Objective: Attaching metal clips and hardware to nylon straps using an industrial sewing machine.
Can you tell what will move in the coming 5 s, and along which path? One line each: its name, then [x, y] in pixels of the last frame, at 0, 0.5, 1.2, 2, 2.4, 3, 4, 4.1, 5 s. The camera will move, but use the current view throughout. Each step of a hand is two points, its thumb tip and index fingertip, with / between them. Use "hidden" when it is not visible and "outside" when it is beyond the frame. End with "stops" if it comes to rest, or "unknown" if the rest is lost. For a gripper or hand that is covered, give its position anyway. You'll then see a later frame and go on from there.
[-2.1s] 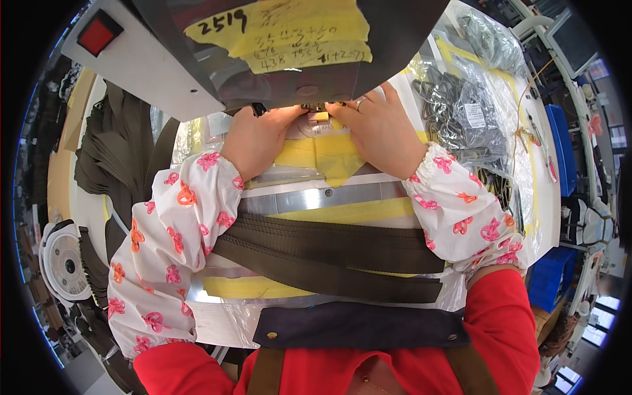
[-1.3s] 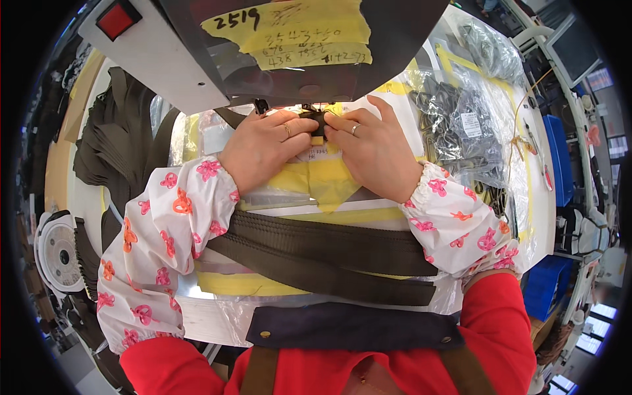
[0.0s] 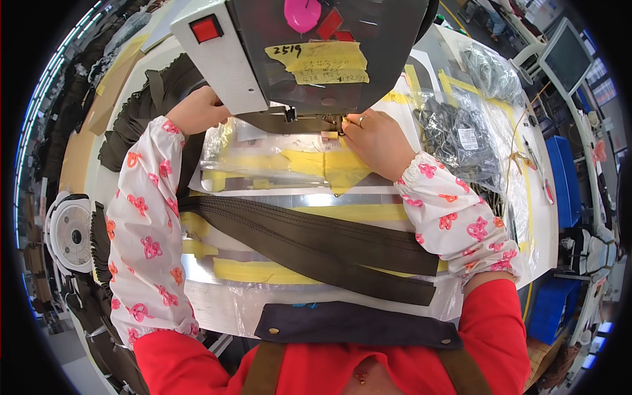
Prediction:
dark olive nylon strap: [255, 119] [215, 102] hidden hidden hidden hidden hidden hidden hidden
dark olive nylon strap: hidden hidden [354, 229] [282, 193] [287, 197] [271, 183] [234, 188] [233, 183] [240, 182]
metal swivel clip: hidden hidden hidden [495, 201] [446, 191] [406, 196] [361, 201] [363, 199] [350, 195]
left hand: [233, 109]/[233, 111] [196, 95]/[189, 92] [339, 215]/[335, 212] [394, 179]/[383, 173] [399, 194]/[389, 188] [389, 183]/[393, 172] [334, 160]/[337, 153] [331, 168]/[338, 149] [337, 167]/[331, 168]
right hand: [351, 136]/[346, 127] [258, 149]/[258, 142] [447, 246]/[451, 240] [490, 200]/[495, 195] [437, 190]/[441, 180] [407, 163]/[397, 179] [350, 157]/[340, 176] [350, 160]/[342, 178] [348, 170]/[349, 174]

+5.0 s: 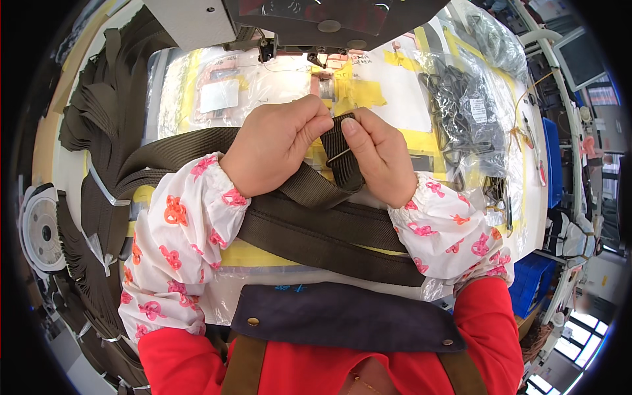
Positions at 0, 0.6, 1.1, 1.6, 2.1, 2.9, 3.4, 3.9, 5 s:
dark olive nylon strap: [202, 144] [231, 112] [234, 91] [243, 77] [240, 74] [218, 68] [173, 79] [174, 76] [177, 71]
metal swivel clip: [342, 157] [386, 143] [367, 101] [365, 83] [353, 83] hidden hidden [354, 91] [344, 91]
left hand: [328, 121]/[320, 123] [313, 101]/[319, 78] [284, 95]/[310, 76] [296, 102]/[326, 83] [308, 105]/[320, 85] [327, 127]/[340, 107] [291, 109]/[314, 93] [288, 109]/[321, 93] [295, 113]/[316, 95]
right hand: [341, 126]/[341, 131] [358, 84]/[335, 95] [331, 109]/[355, 71] [343, 100]/[353, 72] [345, 95]/[350, 78] [346, 108]/[334, 87] [349, 116]/[337, 93] [378, 90]/[375, 75] [350, 116]/[339, 102]

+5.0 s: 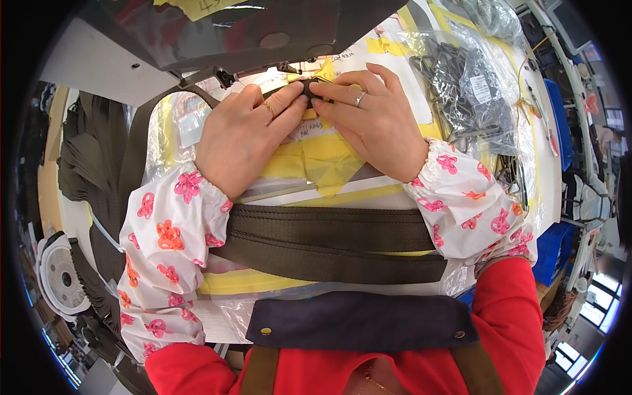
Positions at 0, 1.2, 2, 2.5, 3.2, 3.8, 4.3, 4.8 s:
left hand: [277, 125]/[296, 101] [273, 113]/[283, 96] [253, 94]/[274, 75] [258, 106]/[279, 84] [270, 122]/[282, 110] [261, 95]/[278, 84] [262, 85]/[274, 68] [271, 95]/[287, 75]
right hand: [338, 117]/[322, 105] [338, 106]/[326, 95] [339, 83]/[320, 73] [339, 91]/[322, 79] [334, 105]/[317, 95] [335, 83]/[315, 76] [327, 76]/[316, 67] [325, 89]/[325, 78]

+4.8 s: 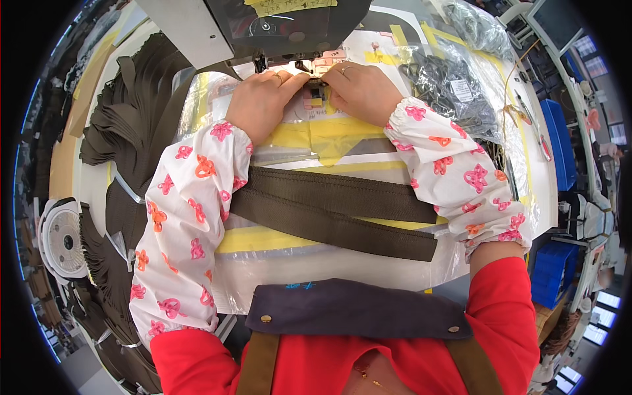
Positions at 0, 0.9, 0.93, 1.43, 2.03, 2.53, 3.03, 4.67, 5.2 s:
dark olive nylon strap: [182, 89] [174, 85] [171, 79] hidden hidden hidden hidden hidden hidden
dark olive nylon strap: hidden hidden hidden hidden [358, 203] [270, 167] [288, 160] [193, 159] [224, 135]
metal swivel clip: hidden hidden hidden hidden [453, 159] [445, 149] [470, 153] [364, 152] [342, 126]
left hand: [288, 93]/[302, 78] [243, 98]/[251, 87] [231, 89]/[239, 77] [178, 73]/[187, 61] [340, 196]/[337, 193] [370, 177]/[368, 167] [399, 160]/[391, 151] [320, 101]/[317, 104] [322, 121]/[327, 98]
right hand: [331, 92]/[332, 83] [308, 126]/[292, 115] [305, 130]/[286, 120] [331, 141]/[326, 128] [387, 219]/[402, 200] [445, 148]/[450, 141] [465, 152]/[471, 147] [335, 105]/[328, 130] [340, 92]/[330, 120]

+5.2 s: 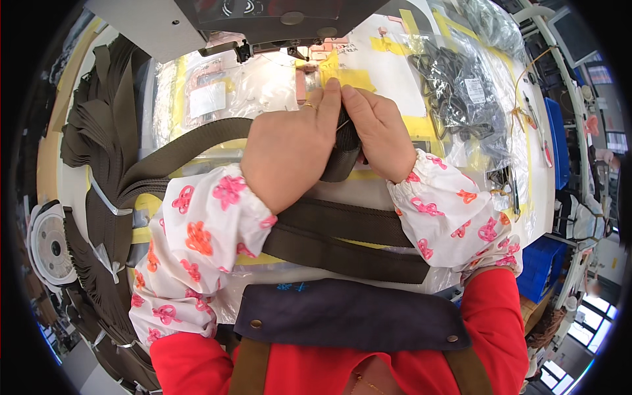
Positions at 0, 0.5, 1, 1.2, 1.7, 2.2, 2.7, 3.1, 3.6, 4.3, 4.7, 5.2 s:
dark olive nylon strap: [207, 134] [206, 138] [244, 128] [231, 110] [218, 94] [232, 79] [225, 77] [206, 70] [193, 83] [165, 70] [162, 91] [160, 87]
metal swivel clip: [345, 125] [343, 143] [379, 133] [383, 122] [357, 92] [353, 76] [326, 83] hidden hidden hidden hidden hidden
left hand: [322, 119]/[328, 92] [332, 113]/[317, 120] [339, 167]/[362, 151] [310, 120]/[317, 103] [283, 90]/[308, 67] [295, 107]/[314, 81] [302, 105]/[316, 85] [293, 121]/[309, 101] [271, 123]/[277, 93] [282, 100]/[305, 83] [285, 104]/[304, 88] [286, 99]/[294, 83]
right hand: [345, 86]/[331, 116] [344, 105]/[342, 124] [357, 72]/[337, 90] [351, 73]/[328, 86] [328, 87]/[339, 64] [334, 89]/[336, 69] [332, 94]/[331, 77] [328, 100]/[316, 83] [334, 98]/[320, 80] [341, 103]/[327, 87] [342, 108]/[325, 89] [341, 101]/[326, 85]

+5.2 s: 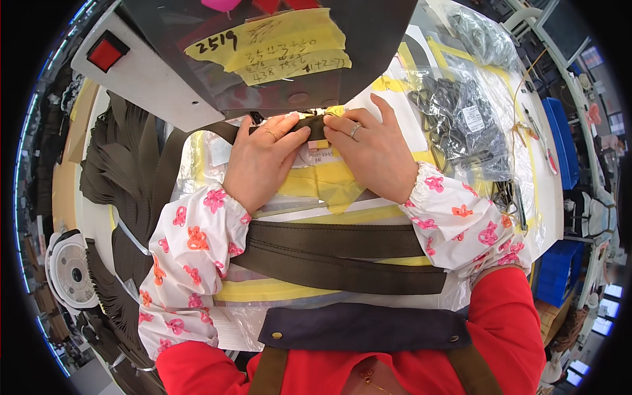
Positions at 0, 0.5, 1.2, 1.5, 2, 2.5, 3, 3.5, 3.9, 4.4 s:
dark olive nylon strap: [178, 140] [176, 140] [172, 147] [174, 151] [175, 136] [223, 135] [291, 128] [292, 131] [296, 126] [296, 132]
metal swivel clip: hidden hidden hidden hidden [328, 119] [326, 128] [318, 127] [319, 130] [323, 125] [327, 130]
left hand: [296, 147]/[302, 131] [294, 146]/[300, 131] [291, 126]/[297, 118] [287, 128]/[296, 120] [283, 141]/[297, 126] [284, 154]/[291, 145] [276, 151]/[286, 141] [276, 155]/[284, 146] [280, 150]/[289, 142] [284, 156]/[289, 147]
right hand: [346, 145]/[332, 131] [348, 146]/[330, 132] [343, 127]/[326, 115] [344, 130]/[328, 119] [339, 143]/[325, 129] [393, 131]/[382, 95] [539, 66]/[543, 66] [535, 62]/[539, 64] [536, 60]/[540, 65] [492, 69]/[492, 56]

